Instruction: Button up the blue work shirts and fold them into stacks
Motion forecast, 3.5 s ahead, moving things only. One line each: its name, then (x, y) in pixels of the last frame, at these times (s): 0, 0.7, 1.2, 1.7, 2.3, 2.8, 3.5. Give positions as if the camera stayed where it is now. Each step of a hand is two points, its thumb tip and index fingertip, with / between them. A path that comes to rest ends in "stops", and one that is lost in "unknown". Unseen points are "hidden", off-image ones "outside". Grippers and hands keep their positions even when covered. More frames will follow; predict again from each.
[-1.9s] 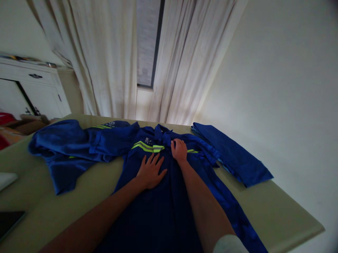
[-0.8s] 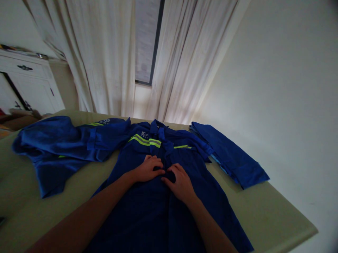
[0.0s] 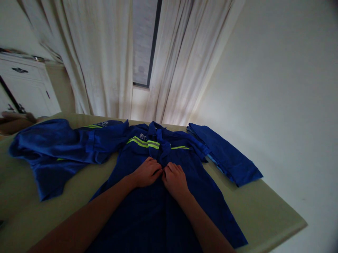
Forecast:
left hand: (161, 170)/(159, 174) (161, 172)/(161, 173) (163, 169)/(158, 170) (173, 202)/(162, 196) (161, 177)/(159, 181) (162, 176)/(156, 181) (158, 183)/(157, 183)
right hand: (164, 171)/(164, 173) (167, 172)/(166, 173) (172, 167)/(172, 168) (177, 162)/(176, 161) (165, 177)/(165, 180) (166, 174)/(165, 176) (165, 178)/(164, 178)

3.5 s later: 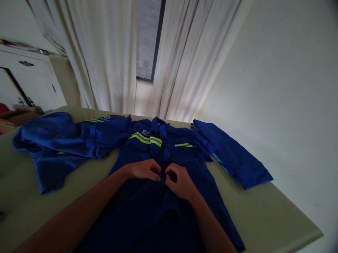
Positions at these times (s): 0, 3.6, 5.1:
blue work shirt with reflective stripes: (163, 180) (166, 188) (165, 180)
left hand: (159, 182)/(158, 182) outside (162, 202)/(168, 200)
right hand: (167, 177)/(166, 177) outside (172, 195)/(168, 196)

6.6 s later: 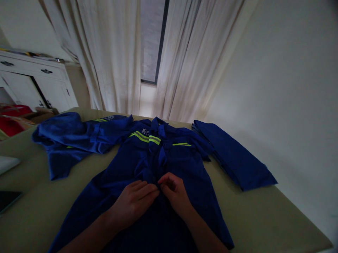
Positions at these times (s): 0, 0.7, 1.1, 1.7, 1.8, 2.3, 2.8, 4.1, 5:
blue work shirt with reflective stripes: (156, 174) (157, 173) (157, 171) (159, 180) (157, 178) (156, 200) (155, 201) (157, 198) (154, 204)
left hand: (154, 196)/(160, 195) (154, 194)/(160, 192) (152, 193)/(156, 195) (123, 238)/(135, 208) (117, 227)/(124, 197) outside/(108, 237) outside/(152, 230) (153, 233)/(155, 236) (154, 231)/(159, 227)
right hand: (159, 186)/(159, 184) (159, 184)/(159, 182) (185, 167)/(184, 165) (177, 232)/(174, 209) outside/(166, 213) outside outside/(199, 249) (170, 248)/(176, 231) (167, 240)/(169, 240)

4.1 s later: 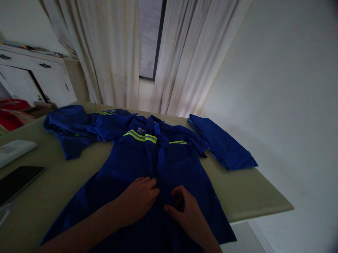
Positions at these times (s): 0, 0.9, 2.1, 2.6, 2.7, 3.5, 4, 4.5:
left hand: (154, 197)/(156, 199) (155, 195)/(159, 193) (158, 202)/(162, 203) (157, 197)/(160, 199) (157, 198)/(159, 200) (160, 201)/(159, 201) (158, 198)/(159, 195) (158, 198)/(157, 197)
right hand: (168, 206)/(172, 196) (165, 201)/(166, 201) (165, 199)/(167, 203) (165, 200)/(161, 202) (165, 200)/(160, 201) (160, 199)/(161, 203) (161, 200)/(161, 201) (162, 202)/(160, 204)

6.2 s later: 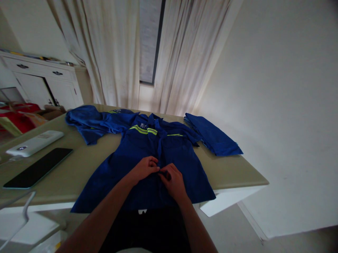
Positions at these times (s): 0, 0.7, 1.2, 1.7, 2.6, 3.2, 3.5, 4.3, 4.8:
left hand: (161, 168)/(158, 163) (155, 163)/(155, 166) (157, 157)/(158, 159) (152, 154)/(152, 157) (158, 155)/(158, 154) (157, 157)/(158, 155) (158, 149)/(157, 150) (159, 152)/(160, 152) (159, 151)/(160, 152)
right hand: (161, 173)/(160, 173) (161, 151)/(161, 154) (164, 150)/(165, 150) (166, 149)/(166, 150) (165, 150)/(166, 150) (162, 152)/(163, 153) (165, 152)/(165, 151) (164, 150)/(161, 151) (162, 152)/(160, 151)

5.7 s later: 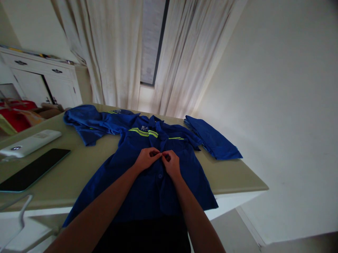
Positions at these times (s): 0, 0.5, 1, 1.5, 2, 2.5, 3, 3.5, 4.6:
left hand: (162, 154)/(161, 154) (160, 154)/(160, 154) (160, 155)/(159, 155) (158, 155)/(157, 155) (160, 153)/(158, 153) (160, 153)/(159, 151) (158, 153)/(158, 151) (158, 155)/(159, 155) (153, 144)/(152, 141)
right hand: (163, 155)/(162, 155) (162, 156)/(161, 156) (162, 157)/(162, 156) (161, 157)/(160, 158) (161, 156)/(160, 157) (161, 157)/(159, 158) (158, 159)/(155, 158) (158, 160)/(157, 157) (165, 147)/(164, 144)

